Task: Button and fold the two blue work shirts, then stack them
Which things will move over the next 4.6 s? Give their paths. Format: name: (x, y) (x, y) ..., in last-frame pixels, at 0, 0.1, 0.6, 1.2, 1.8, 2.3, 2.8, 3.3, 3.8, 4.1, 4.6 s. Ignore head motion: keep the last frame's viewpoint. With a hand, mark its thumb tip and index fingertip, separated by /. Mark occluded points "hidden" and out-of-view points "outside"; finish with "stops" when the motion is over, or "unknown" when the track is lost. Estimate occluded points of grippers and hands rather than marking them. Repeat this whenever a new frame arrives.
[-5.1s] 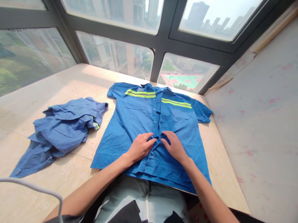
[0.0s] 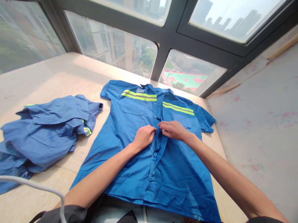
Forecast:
left hand: (154, 132)/(157, 131) (154, 131)/(157, 131) (153, 131)/(156, 131) (156, 129)/(153, 128) (157, 130)/(155, 130) (154, 131)/(155, 130) (155, 131)/(154, 129) (155, 130)/(154, 128) (160, 136)/(158, 129) (155, 135)/(157, 130) (155, 135)/(157, 131)
right hand: (163, 130)/(161, 131) (162, 130)/(160, 131) (158, 132)/(158, 133) (160, 131)/(155, 130) (161, 130)/(156, 130) (160, 131)/(156, 131) (159, 132)/(155, 130) (159, 131)/(155, 130) stops

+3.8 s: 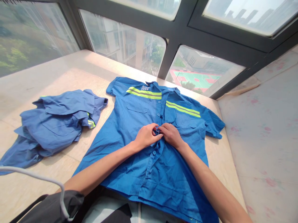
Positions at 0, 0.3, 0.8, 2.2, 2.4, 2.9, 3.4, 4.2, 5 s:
left hand: (161, 135)/(160, 128) (156, 134)/(159, 129) (156, 133)/(158, 130) (156, 130)/(157, 127) (154, 130)/(157, 128) (156, 130)/(156, 130) (155, 146)/(157, 131) (145, 153)/(146, 136) (114, 138)/(109, 127)
right hand: (161, 130)/(157, 130) (160, 130)/(158, 130) (161, 130)/(157, 131) (159, 132)/(157, 131) (161, 131)/(158, 131) (158, 132)/(157, 129) (164, 126)/(162, 125) (167, 124)/(165, 125) (168, 124)/(166, 124)

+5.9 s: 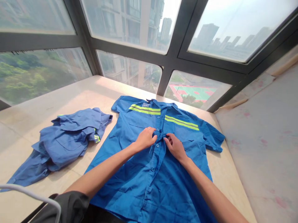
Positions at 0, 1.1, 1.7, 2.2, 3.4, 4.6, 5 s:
bright blue work shirt with yellow stripes: (156, 152) (158, 149) (158, 148) (158, 147) stops
left hand: (155, 135)/(156, 131) (158, 131)/(158, 131) (157, 131)/(159, 131) (159, 128)/(159, 128) (160, 129)/(160, 125) (157, 130)/(159, 130) (159, 131)/(159, 129)
right hand: (165, 138)/(165, 136) (166, 129)/(165, 131) (164, 132)/(161, 134) (163, 130)/(162, 132) (163, 128)/(158, 129) (162, 128)/(160, 128) (162, 128)/(162, 127)

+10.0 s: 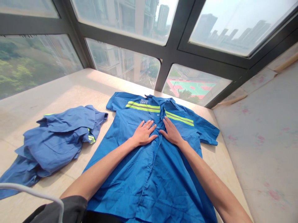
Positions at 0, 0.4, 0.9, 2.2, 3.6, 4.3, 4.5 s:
bright blue work shirt with yellow stripes: (153, 149) (154, 153) (155, 154) (156, 153) (160, 143) stops
left hand: (157, 136)/(157, 125) (154, 140)/(155, 127) (136, 136)/(138, 125) (143, 120)/(143, 115) (162, 121)/(162, 122) stops
right hand: (160, 131)/(162, 119) (173, 141)/(174, 131) (184, 150)/(184, 140) (172, 136)/(172, 132) (164, 124)/(165, 124) (168, 128)/(171, 130) (169, 125)/(169, 123)

